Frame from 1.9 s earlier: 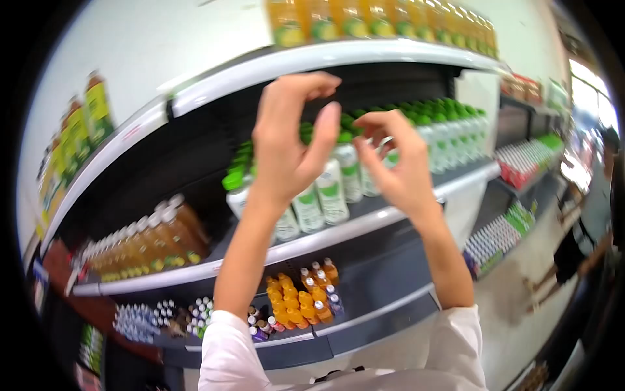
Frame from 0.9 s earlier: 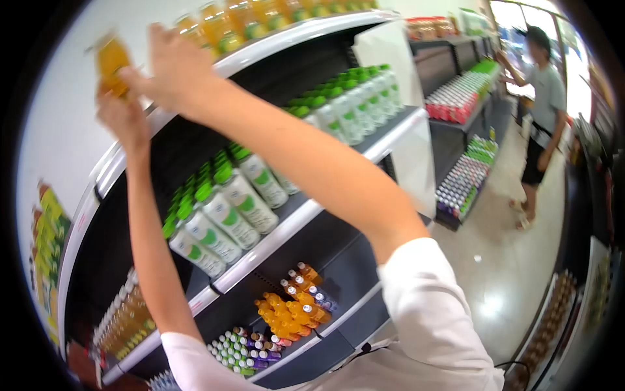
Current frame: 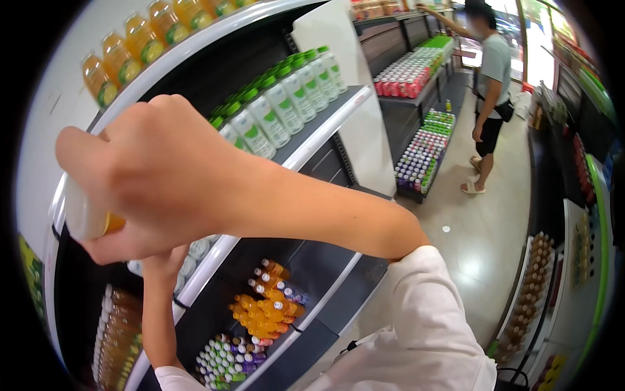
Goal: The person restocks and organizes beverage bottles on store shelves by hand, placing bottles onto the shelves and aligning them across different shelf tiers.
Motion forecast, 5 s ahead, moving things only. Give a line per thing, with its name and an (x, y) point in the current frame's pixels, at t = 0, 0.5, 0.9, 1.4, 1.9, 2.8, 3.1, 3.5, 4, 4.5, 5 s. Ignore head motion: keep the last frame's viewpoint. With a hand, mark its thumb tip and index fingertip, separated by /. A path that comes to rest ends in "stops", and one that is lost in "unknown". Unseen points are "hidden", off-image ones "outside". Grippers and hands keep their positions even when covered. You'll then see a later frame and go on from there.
white-capped yellow lemon drink bottle: (100, 217) (120, 279) (96, 289) (78, 296) (89, 298) (99, 303) (99, 304) hidden hidden hidden hidden
left hand: (183, 222)/(148, 190) (118, 279)/(97, 259) (97, 294)/(81, 276) (86, 297)/(70, 284) (91, 299)/(84, 286) (98, 312)/(93, 292) (97, 311)/(94, 292) (97, 314)/(95, 296) (73, 346)/(66, 339) unknown
right hand: (110, 228)/(114, 168) (124, 301)/(99, 276) (99, 301)/(87, 283) (75, 301)/(72, 289) (79, 293)/(83, 277) (100, 311)/(106, 298) (99, 312)/(105, 298) (100, 313)/(105, 298) (89, 317)/(89, 309) (56, 310)/(60, 298) (113, 82)/(115, 68)

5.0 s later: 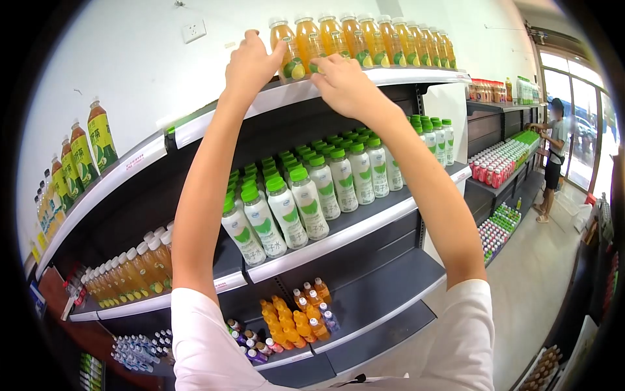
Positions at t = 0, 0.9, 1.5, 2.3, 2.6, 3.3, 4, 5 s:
white-capped yellow lemon drink bottle: (286, 51) (132, 131) (114, 241) (133, 236) (134, 241) (140, 243) stops
left hand: (285, 41)/(254, 35) (151, 130)/(118, 96) (126, 245)/(112, 227) (128, 243)/(130, 236) (128, 252)/(132, 245) (127, 254)/(124, 241) (148, 174)/(139, 167) (250, 37)/(221, 18)
right hand: (315, 74)/(315, 63) (103, 119)/(119, 84) (106, 245)/(107, 230) (126, 241)/(134, 226) (134, 246)/(141, 236) (130, 242)/(142, 237) (201, 72)/(224, 67) (245, 8)/(251, 1)

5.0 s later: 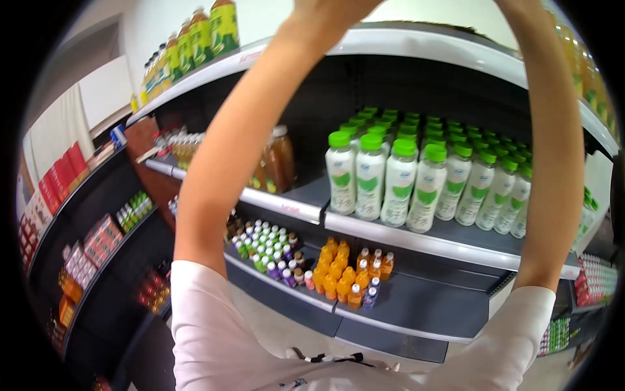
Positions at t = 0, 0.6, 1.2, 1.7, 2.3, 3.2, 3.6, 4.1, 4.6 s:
white-capped yellow lemon drink bottle: hidden (196, 116) (210, 122) (214, 123) (221, 128) hidden hidden hidden hidden
left hand: outside (207, 123)/(192, 99) (221, 127)/(217, 105) (219, 128)/(228, 112) (220, 131)/(230, 129) (212, 112)/(217, 109) (189, 154)/(191, 128) unknown

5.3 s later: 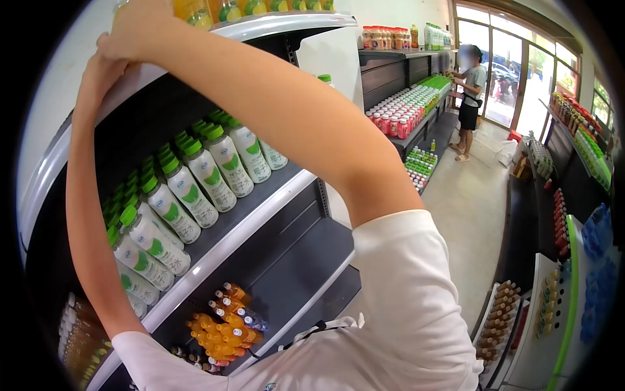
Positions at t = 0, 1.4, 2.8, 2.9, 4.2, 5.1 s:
white-capped yellow lemon drink bottle: (123, 12) hidden hidden hidden hidden (61, 330)

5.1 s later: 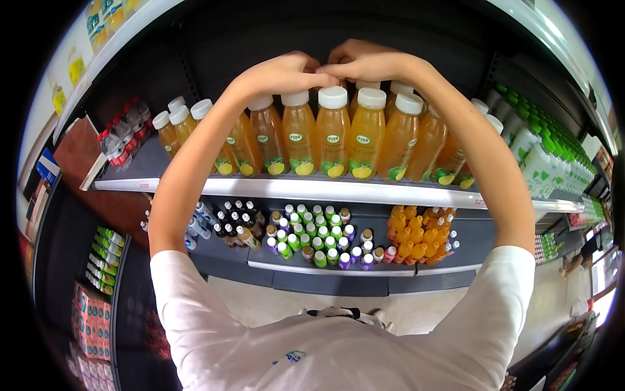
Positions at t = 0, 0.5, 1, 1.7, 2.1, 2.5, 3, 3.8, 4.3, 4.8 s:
left hand: (334, 79)/(319, 75) (317, 76)/(317, 81) (329, 26)/(323, 26) unknown
right hand: (318, 73)/(334, 74) (321, 81)/(331, 86) (321, 72)/(335, 71) (574, 243)/(577, 227) (592, 288)/(595, 281) unknown

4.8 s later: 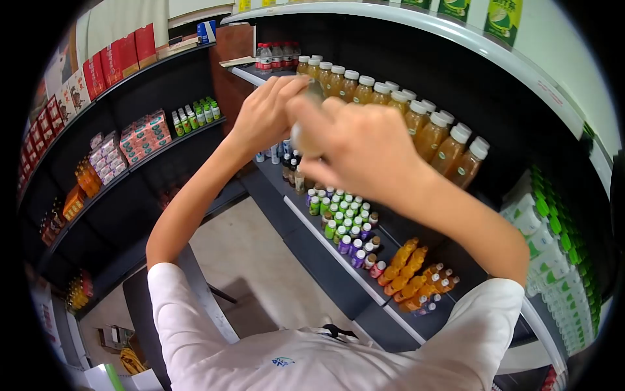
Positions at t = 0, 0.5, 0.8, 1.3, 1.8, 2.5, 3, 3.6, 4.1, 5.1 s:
white-capped yellow lemon drink bottle: (309, 103) (359, 58) (362, 49) (353, 53) (360, 65) hidden hidden hidden hidden hidden
left hand: (303, 110)/(306, 78) (350, 60)/(362, 45) (368, 62)/(374, 43) (365, 70)/(377, 67) (365, 76)/(375, 81) (359, 53)/(368, 46) (444, 120)/(462, 106) unknown
right hand: (309, 153)/(299, 107) (369, 69)/(368, 50) (373, 57)/(375, 43) (366, 61)/(377, 56) (369, 76)/(383, 79) (371, 72)/(391, 78) (428, 140)/(443, 130) outside unknown

